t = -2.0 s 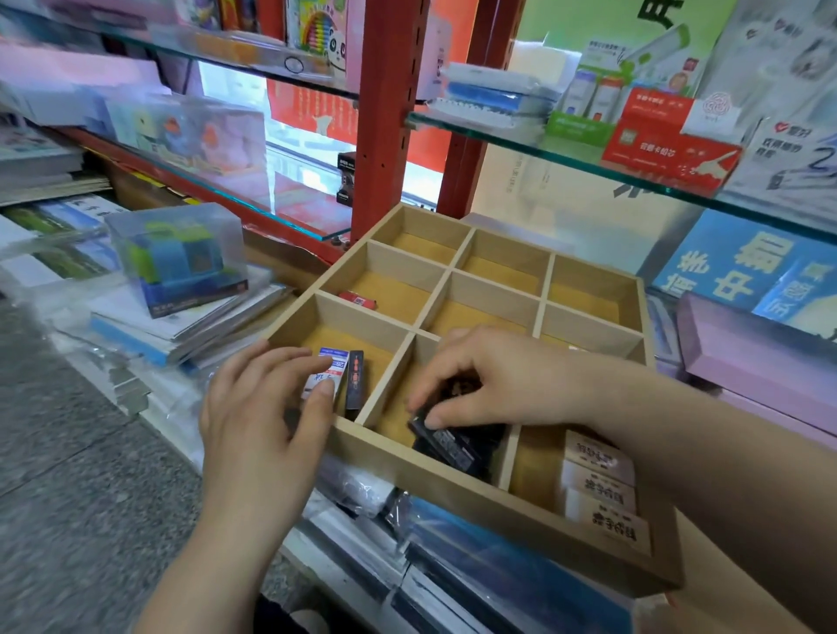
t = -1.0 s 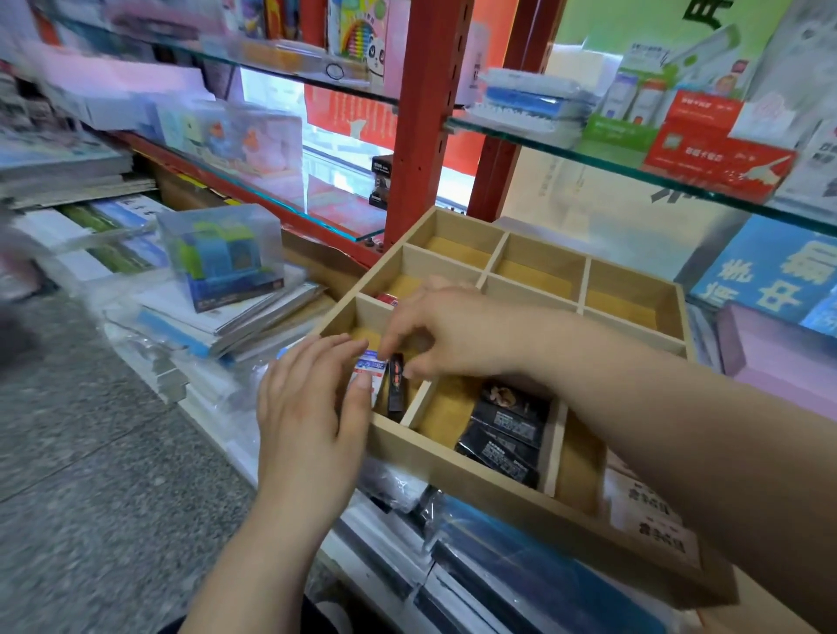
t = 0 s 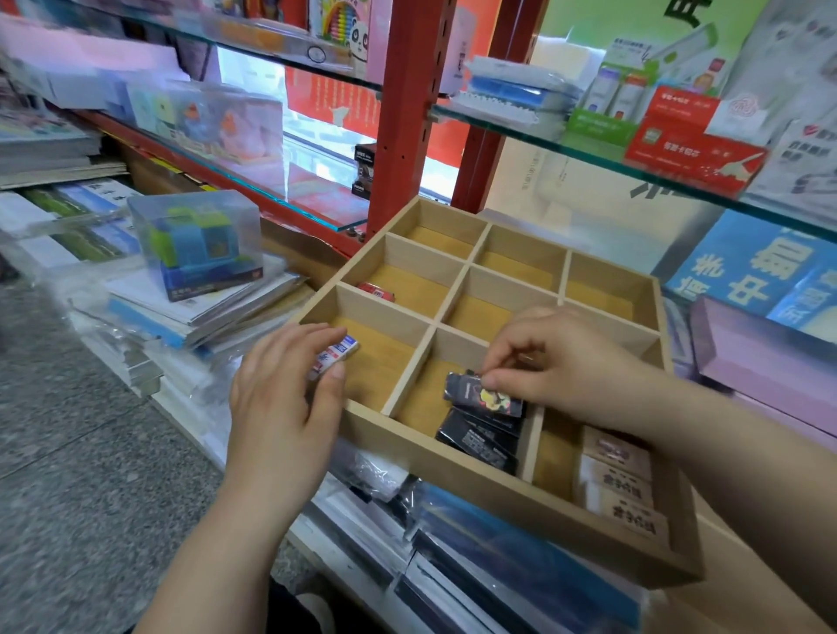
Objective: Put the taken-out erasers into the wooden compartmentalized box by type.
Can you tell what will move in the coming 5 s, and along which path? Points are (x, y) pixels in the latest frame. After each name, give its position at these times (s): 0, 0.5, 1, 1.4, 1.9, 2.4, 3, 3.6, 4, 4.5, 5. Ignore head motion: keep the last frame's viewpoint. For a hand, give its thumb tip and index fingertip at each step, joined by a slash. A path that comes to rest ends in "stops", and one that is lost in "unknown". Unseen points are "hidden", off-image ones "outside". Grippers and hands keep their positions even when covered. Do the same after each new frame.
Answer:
black eraser with cartoon picture: (484, 396) (476, 422) (488, 426) stops
small blue and white eraser: (335, 353) (335, 353) (324, 349) (325, 336) (603, 344) (603, 380) (688, 384) hidden hidden hidden hidden
left hand: (337, 356)/(347, 327) (329, 353)/(333, 315) (307, 348)/(310, 308) (297, 350)/(308, 307) (544, 416)/(546, 399) (538, 423)/(531, 423) outside outside outside stops
right hand: (465, 386)/(473, 387) (462, 392)/(415, 396) (348, 341)/(323, 330) (319, 336)/(310, 314) (591, 350)/(587, 333) (583, 360)/(561, 355) (815, 595)/(782, 576) outside outside outside outside

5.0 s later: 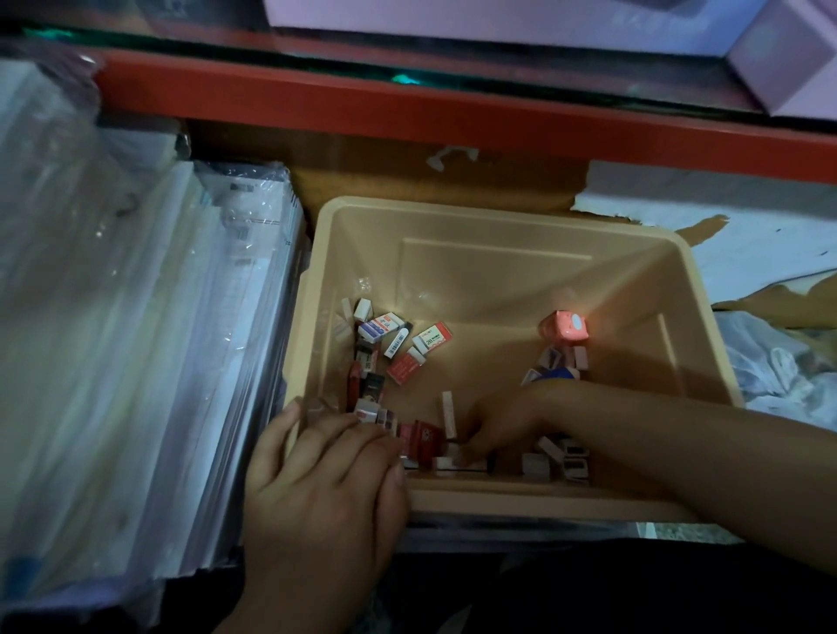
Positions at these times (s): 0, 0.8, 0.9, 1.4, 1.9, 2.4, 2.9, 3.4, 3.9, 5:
beige eraser with black lettering: hidden hidden hidden (407, 418) (409, 422) (434, 372) (640, 122) hidden hidden hidden
beige eraser with black lettering: hidden hidden hidden hidden hidden (450, 406) (622, 277) hidden hidden hidden
red eraser: hidden hidden hidden hidden hidden (430, 426) (533, 295) hidden hidden hidden
left hand: (393, 439)/(392, 441) (390, 442)/(388, 445) (390, 441)/(388, 445) (454, 480)/(391, 435) (452, 484)/(390, 435) (453, 485)/(385, 435) outside/(497, 608) unknown
right hand: (451, 457)/(461, 466) (412, 400)/(426, 412) (396, 411)/(397, 399) (400, 446)/(397, 408) (400, 432)/(397, 389) (419, 395)/(412, 373) (547, 197)/(548, 154) unknown

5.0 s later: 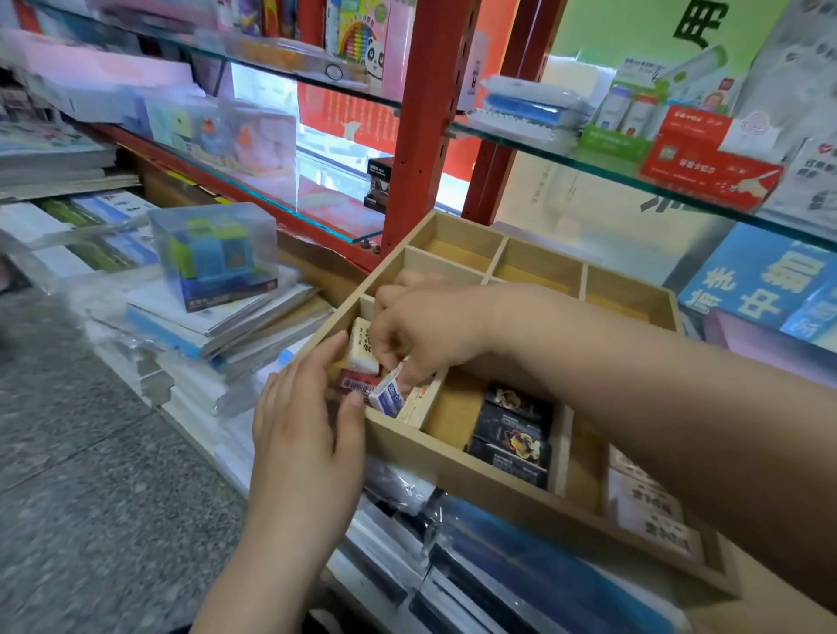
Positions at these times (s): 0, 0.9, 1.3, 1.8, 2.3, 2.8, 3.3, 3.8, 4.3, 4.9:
beige eraser with black lettering: (362, 346) (362, 346) (362, 346) (362, 346) (362, 346) (362, 324) (628, 430) (639, 485) (655, 494) (655, 494)
beige eraser with black lettering: (418, 400) (418, 400) (418, 400) (418, 400) (418, 400) (418, 400) (418, 400) (418, 400) (418, 400) (417, 422)
small blue and white eraser: (390, 391) (650, 351) (629, 362) (633, 367) (635, 367) stops
left hand: (357, 391)/(353, 330) (510, 437)/(509, 428) (510, 433)/(507, 424) (504, 438)/(505, 423) (361, 387)/(335, 342) (361, 393)/(349, 350) (455, 429)/(433, 393) (448, 419)/(420, 379) (372, 387)/(368, 350) (381, 400)/(373, 361)
right hand: (387, 382)/(380, 368) (647, 344)/(649, 335) (631, 347)/(612, 342) (637, 350)/(592, 352) (392, 328)/(355, 320) (363, 333)/(335, 300) (606, 456)/(586, 419) (616, 479)/(569, 447) (385, 368)/(366, 359) (393, 417)/(386, 411)

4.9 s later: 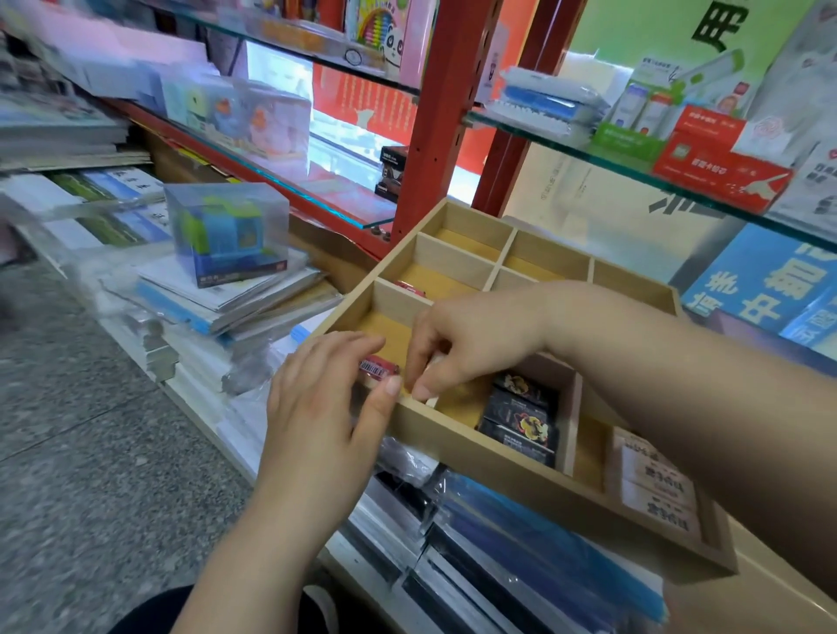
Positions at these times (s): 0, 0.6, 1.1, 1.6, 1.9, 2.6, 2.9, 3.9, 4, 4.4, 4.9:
beige eraser with black lettering: (426, 397) (532, 336) (648, 435) (641, 443) stops
red eraser: (377, 369) (377, 369) (377, 369) (377, 369) (377, 369) (365, 359) (370, 351) (406, 285) (406, 285) (406, 285) hidden
left hand: (396, 371)/(386, 337) (418, 408)/(387, 323) (484, 425)/(402, 336) (479, 425)/(402, 341) (478, 425)/(398, 339) (385, 398)/(331, 308) (383, 399)/(329, 308) (445, 368)/(395, 305) (560, 401)/(519, 343) outside outside/(689, 612)
right hand: (404, 391)/(396, 387) (517, 340)/(512, 335) (635, 429)/(648, 421) (631, 395)/(601, 372) (614, 419)/(563, 406) (365, 359)/(345, 345) (354, 331)/(339, 313) (496, 228)/(471, 236) (589, 244)/(570, 263) outside (695, 622)/(681, 596)

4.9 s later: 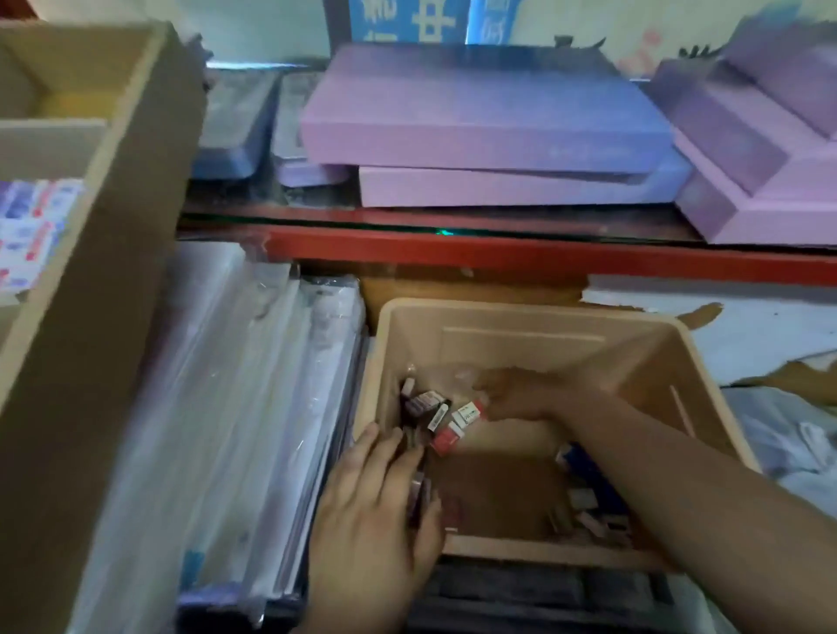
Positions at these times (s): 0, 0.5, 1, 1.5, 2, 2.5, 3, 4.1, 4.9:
white and blue exam eraser: hidden hidden hidden hidden hidden hidden (455, 439) outside outside
black sleeved eraser: hidden hidden hidden hidden hidden hidden (522, 443) outside outside
left hand: (436, 491)/(421, 449) (437, 477)/(424, 454) (430, 474)/(419, 445) (431, 477)/(416, 450) (431, 477)/(410, 429) (428, 495)/(412, 430) (461, 547)/(438, 472) unknown
right hand: (480, 418)/(475, 394) (403, 445)/(414, 369) (400, 464)/(401, 421) (398, 492)/(396, 460) (403, 484)/(396, 446) (406, 486)/(396, 442) (457, 426)/(453, 379) outside outside

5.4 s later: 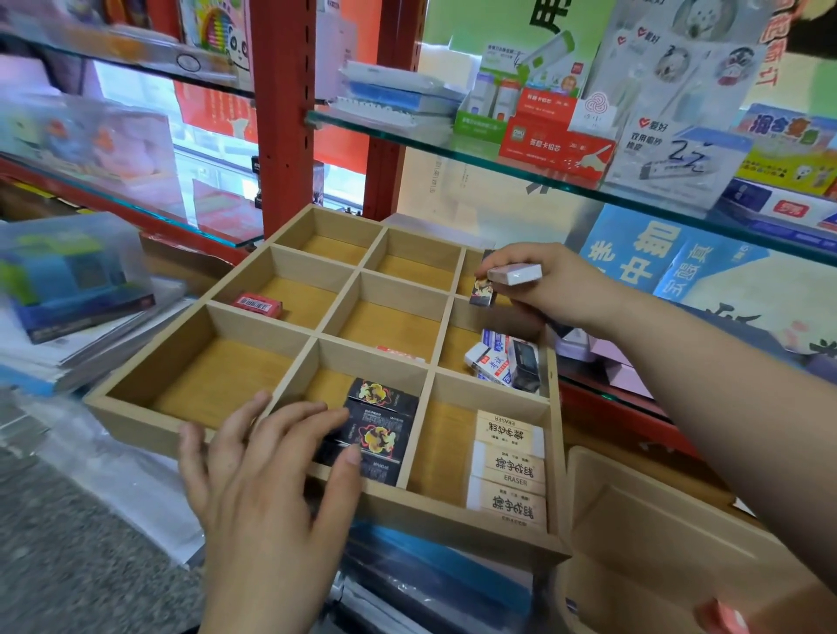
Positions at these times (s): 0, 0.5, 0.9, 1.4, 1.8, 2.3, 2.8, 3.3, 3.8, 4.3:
shiny white and blue eraser: (515, 273) (362, 382) (362, 382) (362, 382) (363, 363) (267, 359) (270, 363) (277, 366) (267, 389) (264, 390)
slim black cartoon eraser: (483, 292) (396, 326) (396, 326) (396, 326) (396, 326) (396, 326) (396, 326) (396, 326) (396, 326) hidden
black cartoon eraser with white sticker: hidden (462, 324) (474, 318) (403, 376) (416, 374) (354, 397) (375, 411) stops
black sleeved eraser: (524, 363) (524, 363) (524, 363) (524, 363) (524, 363) (524, 363) (524, 363) (520, 368) (353, 367) (359, 383)
left hand: (346, 440)/(349, 414) (352, 439)/(349, 418) (350, 442)/(350, 418) (330, 388)/(328, 388) (365, 351)/(346, 304) (273, 357)/(258, 334) (275, 358)/(271, 343) (291, 370)/(284, 360) (302, 392)/(292, 379) (294, 394)/(290, 375)
right hand: (485, 279)/(467, 278) (464, 338)/(424, 278) (466, 328)/(451, 299) (386, 388)/(364, 347) (397, 386)/(373, 349) (334, 404)/(347, 393) (460, 329)/(446, 322) (516, 371)/(484, 345) (336, 393)/(359, 367) (351, 377)/(314, 352)

